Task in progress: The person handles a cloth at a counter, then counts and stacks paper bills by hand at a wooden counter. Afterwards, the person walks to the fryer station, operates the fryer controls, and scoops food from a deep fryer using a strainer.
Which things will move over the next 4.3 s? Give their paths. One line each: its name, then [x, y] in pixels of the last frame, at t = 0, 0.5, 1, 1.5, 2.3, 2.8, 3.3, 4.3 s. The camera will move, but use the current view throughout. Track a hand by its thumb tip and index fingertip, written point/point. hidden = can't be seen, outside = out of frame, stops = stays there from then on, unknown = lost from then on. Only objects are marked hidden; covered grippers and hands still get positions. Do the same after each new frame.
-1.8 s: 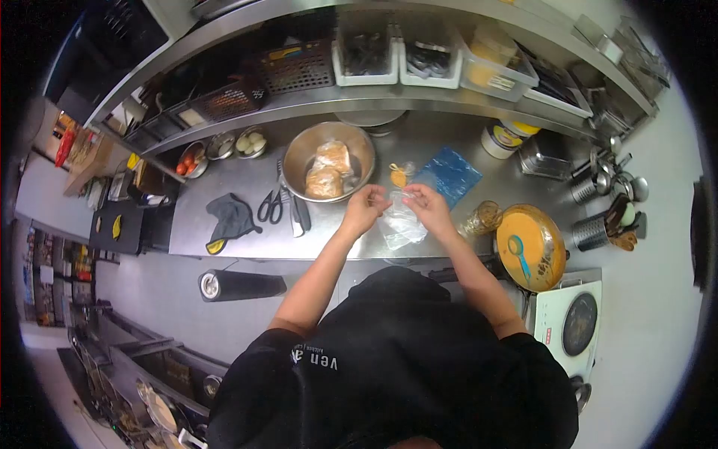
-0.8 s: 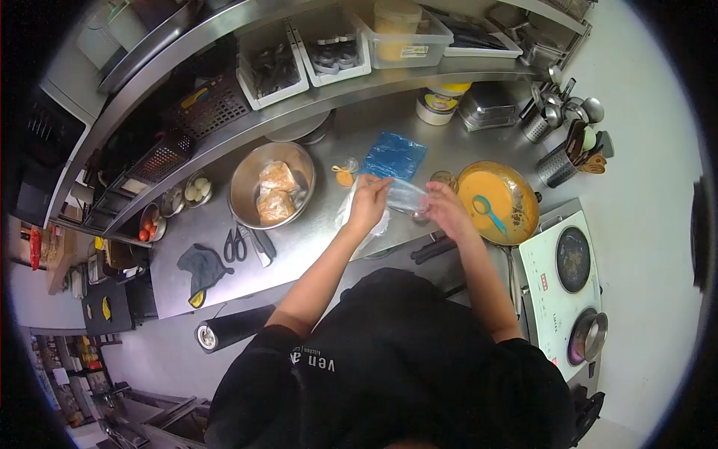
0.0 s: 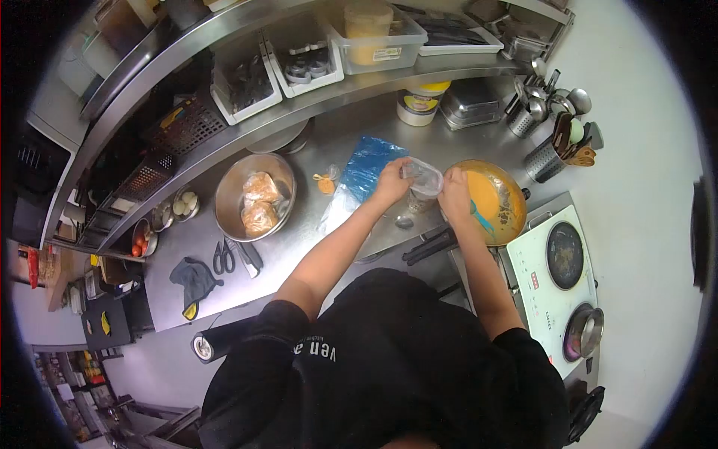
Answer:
gray and yellow cloth: [193, 283] [193, 283] [193, 283] [193, 283] [193, 283] [193, 283] [193, 283] [180, 308]
left hand: [411, 179]/[408, 159] [414, 186]/[409, 166] [422, 191]/[416, 174] [417, 191]/[411, 182] [327, 228]/[318, 191] outside/[215, 442] outside [164, 322]/[169, 313]
right hand: [440, 189]/[442, 184] [434, 193]/[434, 188] [436, 180]/[436, 171] [439, 175]/[434, 172] [428, 148]/[430, 144] [327, 215]/[329, 207] [192, 305]/[192, 301] [150, 325]/[152, 322]

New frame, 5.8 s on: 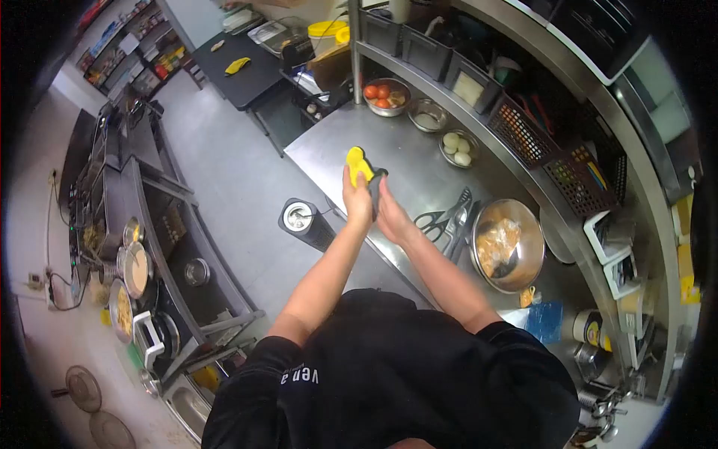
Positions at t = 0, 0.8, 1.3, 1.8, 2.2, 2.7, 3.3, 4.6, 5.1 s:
gray and yellow cloth: [365, 174] [393, 174] [392, 175] [392, 173] [391, 174] [396, 173] [430, 206] [392, 171] [392, 171]
left hand: [358, 173]/[350, 167] [397, 195]/[377, 178] [401, 212]/[383, 194] [417, 218]/[401, 198] [400, 217]/[387, 201] [386, 197]/[390, 190] [426, 171]/[434, 173] [172, 233]/[170, 232] [155, 171]/[153, 171]
right hand: [385, 179]/[361, 180] [493, 176]/[503, 160] unknown

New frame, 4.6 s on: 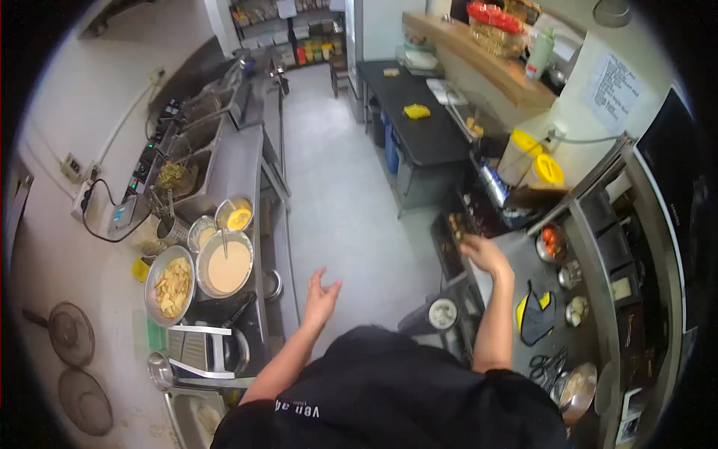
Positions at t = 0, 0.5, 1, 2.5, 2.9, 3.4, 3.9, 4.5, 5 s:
left hand: [340, 282]/[325, 270] [333, 184]/[322, 177] [346, 113]/[336, 107] [371, 35]/[370, 31] [401, 13]/[403, 9] [442, 12]/[447, 9] [460, 19]/[464, 18] [440, 21]/[443, 21] [427, 18]/[431, 17]
right hand: [461, 253]/[467, 243] [458, 180]/[462, 178] [371, 130]/[368, 127] [411, 42]/[417, 44] [415, 18]/[419, 20] [452, 21]/[456, 21] [459, 25]/[465, 25] [436, 19]/[443, 17] [425, 18]/[431, 16]

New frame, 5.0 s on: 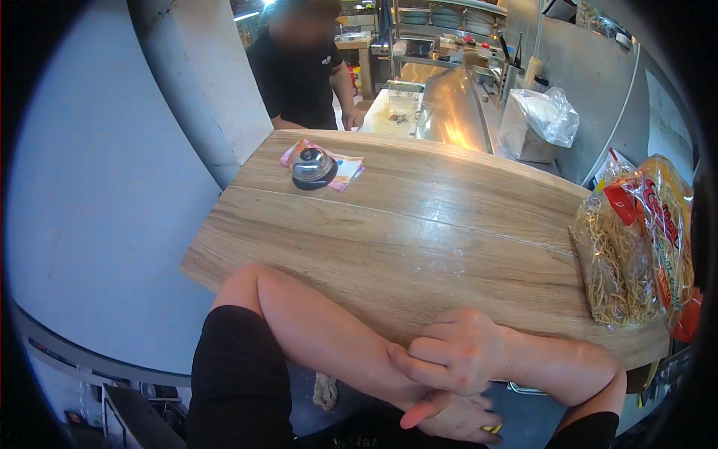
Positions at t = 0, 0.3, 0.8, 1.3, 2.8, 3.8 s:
left hand: outside outside/[528, 446] [481, 419]/[492, 406] [477, 413]/[486, 400] [487, 409]/[493, 395] [477, 409]/[500, 399]
right hand: [407, 419]/[395, 358] [401, 337]/[399, 306] [398, 341]/[409, 327] [399, 368]/[405, 335] [401, 340]/[425, 328] [403, 336]/[426, 327]

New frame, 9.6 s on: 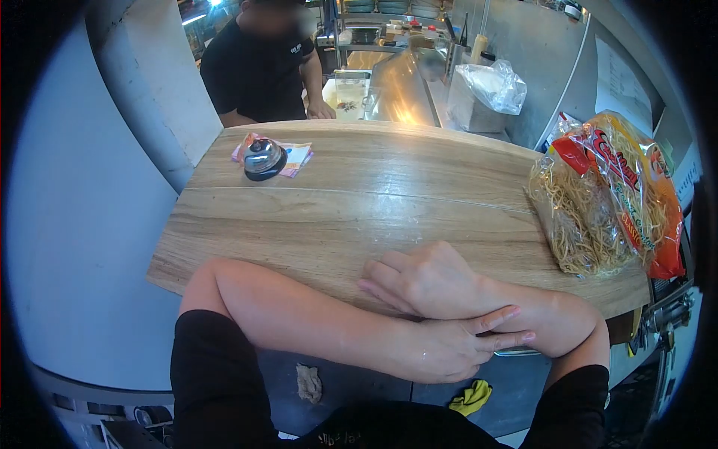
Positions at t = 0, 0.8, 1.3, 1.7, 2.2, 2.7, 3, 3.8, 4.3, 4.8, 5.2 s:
left hand: [456, 365]/[468, 353] [460, 363]/[475, 350] [458, 364]/[479, 350] [457, 363]/[483, 349] [459, 362]/[470, 350] [459, 363]/[471, 351] [458, 364]/[478, 349] [456, 363]/[478, 346] [458, 362]/[475, 347] [459, 362]/[468, 346] [457, 360]/[475, 346]
right hand: [371, 292]/[390, 279] [371, 293]/[392, 281] [372, 292]/[395, 281] [370, 293]/[378, 266] [371, 289]/[390, 275] [370, 294]/[387, 276] [371, 294]/[381, 268] [375, 282]/[395, 269] [376, 276]/[404, 267] [376, 274]/[398, 265] [374, 276]/[380, 244]

